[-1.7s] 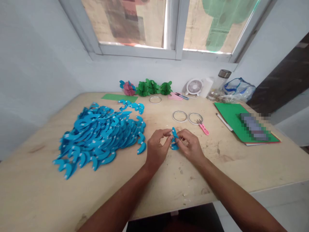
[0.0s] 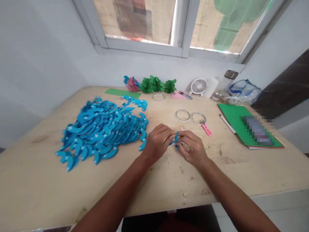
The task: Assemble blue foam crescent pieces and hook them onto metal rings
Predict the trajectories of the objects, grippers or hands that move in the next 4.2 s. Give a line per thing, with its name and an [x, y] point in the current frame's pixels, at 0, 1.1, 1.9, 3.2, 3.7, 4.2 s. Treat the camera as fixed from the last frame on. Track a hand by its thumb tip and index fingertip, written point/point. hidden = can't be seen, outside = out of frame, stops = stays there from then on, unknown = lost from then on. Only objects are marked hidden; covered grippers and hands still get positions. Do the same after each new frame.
joined blue foam crescent pieces: [176, 139] [175, 142] [177, 143] [177, 151] [177, 151] [178, 154]
left hand: [175, 135]/[177, 137] [169, 131]/[170, 134] [175, 134]/[178, 130] [175, 140]/[177, 135] [175, 140]/[177, 135] [175, 142]/[176, 138]

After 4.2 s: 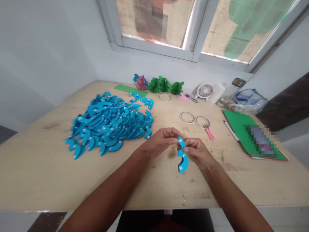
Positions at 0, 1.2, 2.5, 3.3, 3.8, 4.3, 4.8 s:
joined blue foam crescent pieces: [182, 155] [185, 156] [180, 149] [179, 145] [184, 140] [186, 141] [181, 137]
left hand: [180, 142]/[182, 139] [180, 143]/[180, 141] [180, 134]/[178, 139] [179, 132]/[178, 137] [184, 140]/[183, 137] [184, 143]/[185, 137] [187, 142]/[186, 139]
right hand: [182, 150]/[181, 150] [184, 151]/[183, 151] [181, 143]/[180, 147] [181, 143]/[182, 148] [186, 139]/[187, 145] [188, 135]/[189, 145] [190, 133]/[184, 142]

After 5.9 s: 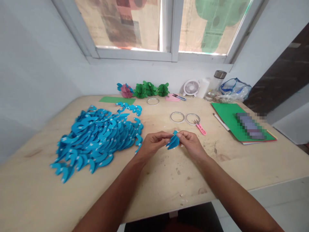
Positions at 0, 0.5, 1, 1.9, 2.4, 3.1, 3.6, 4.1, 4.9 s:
left hand: [171, 141]/[174, 136] [172, 141]/[175, 137] [170, 137]/[171, 140] [171, 137]/[172, 135] [170, 136]/[170, 138] [168, 134]/[168, 137] [170, 136]/[170, 135] [172, 140]/[170, 134] [170, 138]/[170, 135]
right hand: [176, 133]/[178, 143] [176, 135]/[177, 142] [175, 136]/[177, 143] [175, 136]/[177, 142] [174, 136]/[176, 143] [175, 136]/[176, 138] [173, 140]/[175, 139] stops

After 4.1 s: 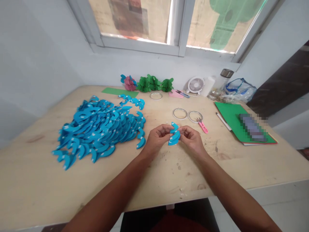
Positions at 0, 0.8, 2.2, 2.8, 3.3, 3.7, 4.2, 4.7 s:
right hand: [177, 135]/[177, 133] [176, 136]/[176, 134] [177, 139]/[174, 140] [176, 139]/[174, 139] [176, 138]/[175, 137] [176, 138]/[176, 138] stops

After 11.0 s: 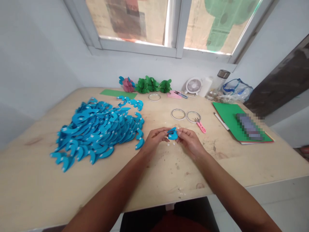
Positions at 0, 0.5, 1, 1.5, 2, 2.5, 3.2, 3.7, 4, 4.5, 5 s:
joined blue foam crescent pieces: [173, 134] [175, 130] [175, 130] [174, 131] [173, 129] [175, 130] [176, 129] stops
left hand: [169, 132]/[175, 131] [168, 131]/[172, 126] [172, 135]/[174, 128] [174, 135]/[171, 131] [175, 134]/[170, 130] [174, 136]/[169, 138] [175, 134]/[173, 133] [172, 136]/[173, 137] stops
right hand: [177, 132]/[176, 136] [179, 132]/[178, 134] [178, 133]/[177, 135] [178, 136]/[176, 137] [175, 139]/[174, 141] [175, 137]/[176, 140] [176, 134]/[176, 138] [176, 134]/[176, 136] [176, 134]/[175, 136] stops

